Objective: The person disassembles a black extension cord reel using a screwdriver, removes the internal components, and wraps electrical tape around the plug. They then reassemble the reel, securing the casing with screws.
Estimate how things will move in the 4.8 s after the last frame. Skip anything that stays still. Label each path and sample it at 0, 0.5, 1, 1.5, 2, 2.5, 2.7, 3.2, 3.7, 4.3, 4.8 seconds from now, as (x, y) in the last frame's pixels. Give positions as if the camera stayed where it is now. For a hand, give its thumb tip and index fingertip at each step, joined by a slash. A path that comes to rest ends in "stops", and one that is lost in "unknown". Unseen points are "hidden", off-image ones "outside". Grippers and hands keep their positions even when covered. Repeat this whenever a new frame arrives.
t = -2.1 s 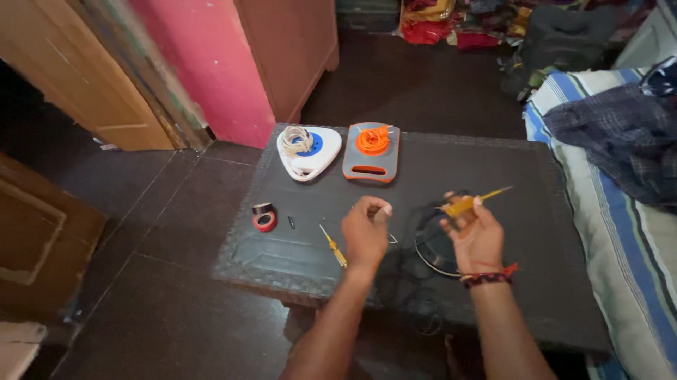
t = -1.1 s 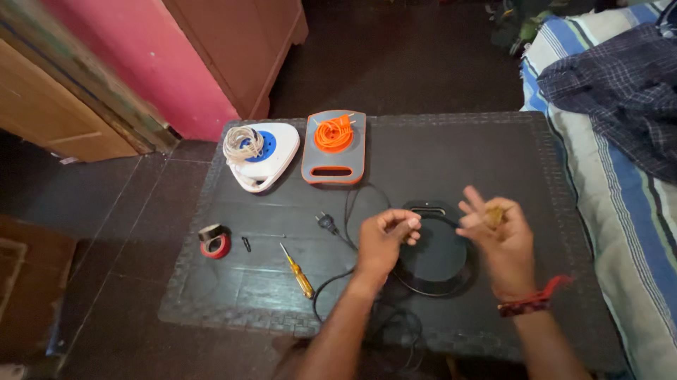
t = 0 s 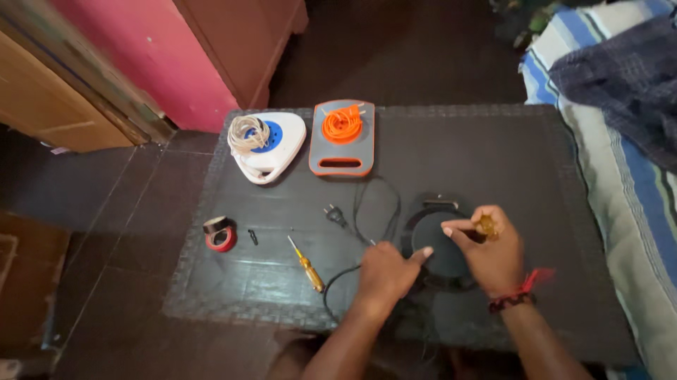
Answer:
yellow-handled screwdriver: (486, 226) (493, 234) (455, 232) (448, 236) (453, 235) (456, 236) (485, 228) (489, 224) (477, 227) (558, 234) (470, 242)
black and cream extension cord reel: (442, 243) (452, 235) (451, 220) (457, 229) (459, 232) (460, 232) (458, 236) (463, 235) (461, 235) (476, 231) (424, 236)
left hand: (432, 250)/(394, 259) (435, 244)/(417, 238) (435, 254)/(423, 229) (434, 253)/(431, 231) (443, 256)/(432, 232) (446, 257)/(431, 233) (446, 259)/(428, 238) (445, 263)/(431, 236) (442, 262)/(431, 233) (438, 256)/(429, 222) (367, 212)/(405, 198)
right hand: (451, 228)/(472, 224) (457, 237)/(476, 230) (428, 237)/(441, 227) (423, 241)/(434, 232) (438, 240)/(437, 229) (435, 242)/(439, 231) (467, 215)/(465, 209) (476, 217)/(482, 198) (461, 225)/(469, 208) (563, 204)/(540, 222) (433, 250)/(444, 224)

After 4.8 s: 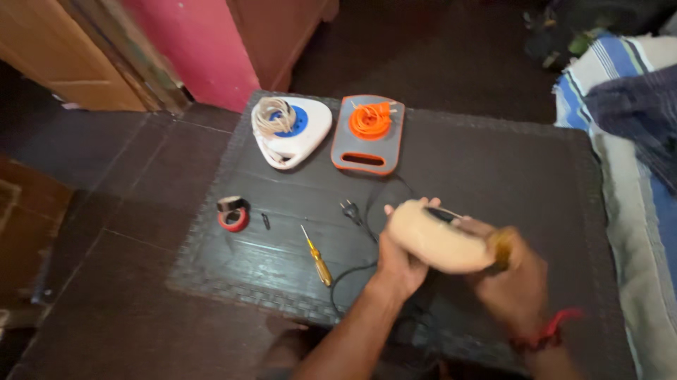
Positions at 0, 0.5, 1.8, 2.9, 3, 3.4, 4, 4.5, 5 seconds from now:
yellow-handled screwdriver: (499, 251) (521, 241) (473, 252) (469, 236) (468, 232) (518, 232) (494, 244) (492, 242) (491, 239)
black and cream extension cord reel: (444, 239) (465, 217) (501, 237) (501, 237) (501, 237) (501, 237) (493, 226) (493, 213) (492, 212)
left hand: (387, 208)/(427, 197) (404, 212)/(413, 201) (411, 225)/(443, 193) (415, 207)/(435, 194) (416, 205)/(436, 191) (451, 241)/(438, 224) (474, 256)/(464, 233) (467, 252)/(456, 223) (466, 253)/(454, 224)
right hand: (457, 254)/(474, 230) (457, 247)/(486, 218) (444, 241)/(450, 232) (443, 239)/(447, 233) (444, 238)/(444, 235) (493, 234)/(493, 232) (475, 243)/(479, 237) (471, 239)/(479, 234) (469, 237)/(478, 234)

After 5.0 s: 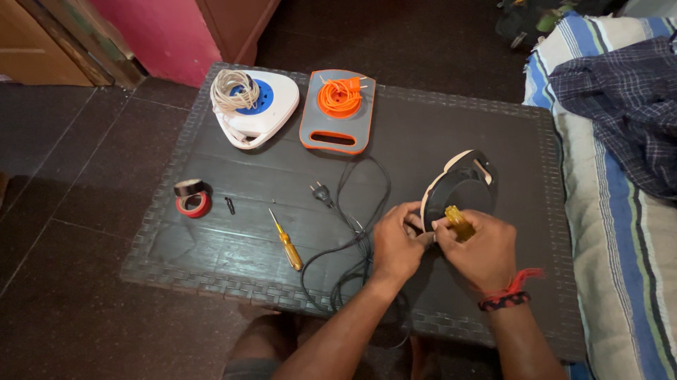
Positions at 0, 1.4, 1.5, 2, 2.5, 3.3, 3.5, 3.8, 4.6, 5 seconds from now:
yellow-handled screwdriver: (459, 222) (480, 212) (473, 209) (462, 209) (449, 206) (446, 204) (455, 204) (452, 201) (448, 199) (455, 203)
black and cream extension cord reel: (460, 194) (452, 228) (451, 226) stops
right hand: (438, 220)/(446, 217) (474, 205)/(500, 177) (466, 202)/(492, 175) (452, 205)/(473, 180) (462, 204)/(462, 173) (426, 206)/(453, 189) (438, 199)/(455, 173) (452, 201)/(454, 177) (431, 201)/(449, 187) (448, 195)/(455, 166)

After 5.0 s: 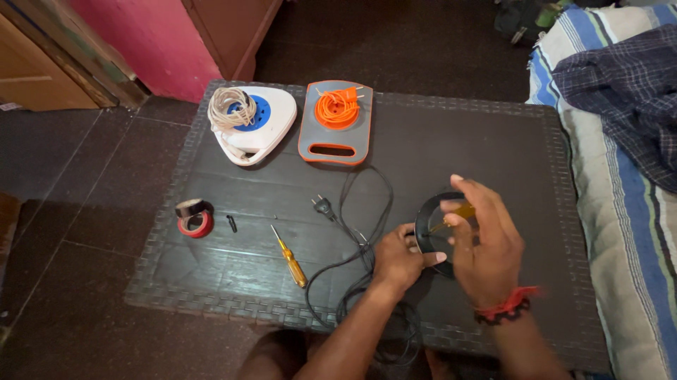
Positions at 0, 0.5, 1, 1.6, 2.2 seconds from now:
yellow-handled screwdriver: (458, 216) (477, 222) (459, 225) (449, 228) (463, 231)
right hand: (451, 208)/(456, 177) (474, 212)/(489, 191) (454, 217)/(463, 197) (458, 229)/(446, 202) (438, 223)/(474, 212)

